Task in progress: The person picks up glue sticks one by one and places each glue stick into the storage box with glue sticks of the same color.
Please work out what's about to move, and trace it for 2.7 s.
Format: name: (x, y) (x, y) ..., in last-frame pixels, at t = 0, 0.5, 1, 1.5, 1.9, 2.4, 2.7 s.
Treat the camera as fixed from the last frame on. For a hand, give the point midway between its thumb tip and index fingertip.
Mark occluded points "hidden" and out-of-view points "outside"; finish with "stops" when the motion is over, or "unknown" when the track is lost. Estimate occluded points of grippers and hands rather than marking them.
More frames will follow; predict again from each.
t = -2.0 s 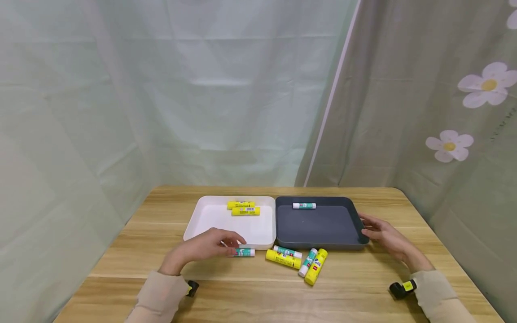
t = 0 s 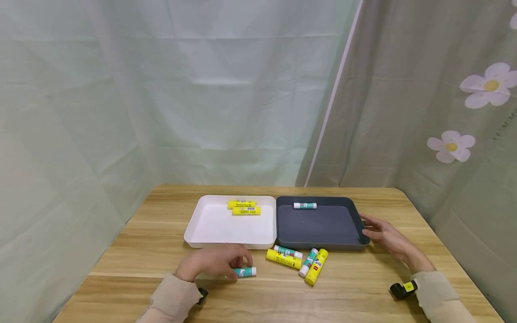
white and teal glue stick: (243, 272) (246, 268) (251, 261) (253, 255) (260, 249) (273, 238) (281, 234)
left hand: (235, 275) (238, 272) (243, 264) (247, 256) (251, 251) (265, 242) (274, 236)

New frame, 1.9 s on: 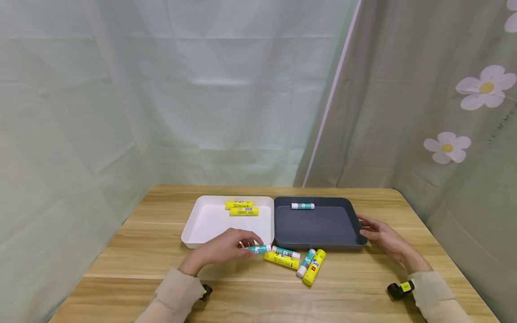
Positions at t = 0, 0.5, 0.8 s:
white and teal glue stick: (258, 249) (271, 239) (279, 235)
left hand: (249, 251) (263, 242) (271, 237)

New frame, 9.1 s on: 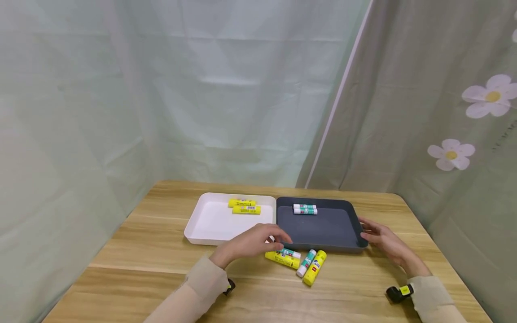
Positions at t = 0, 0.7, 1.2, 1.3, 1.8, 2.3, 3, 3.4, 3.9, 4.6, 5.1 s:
yellow glue stick: (283, 259) (283, 259) (280, 260) (279, 260) (278, 263) (277, 264) (276, 267) (276, 267) (278, 261) (271, 245) (261, 230)
left hand: (279, 247) (273, 258) (269, 263) (268, 263) (268, 267) (266, 268) (265, 269) (266, 269) (266, 262) (259, 246) (249, 231)

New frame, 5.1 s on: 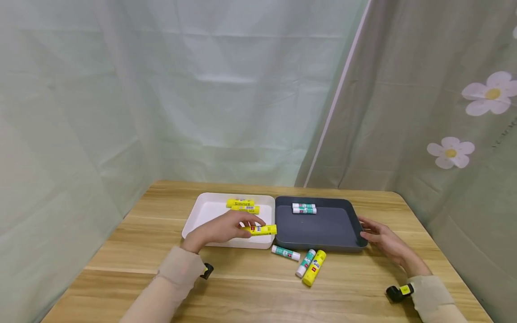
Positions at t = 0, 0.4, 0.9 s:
yellow glue stick: (260, 231) (256, 221) (250, 213)
left hand: (248, 232) (245, 223) (239, 214)

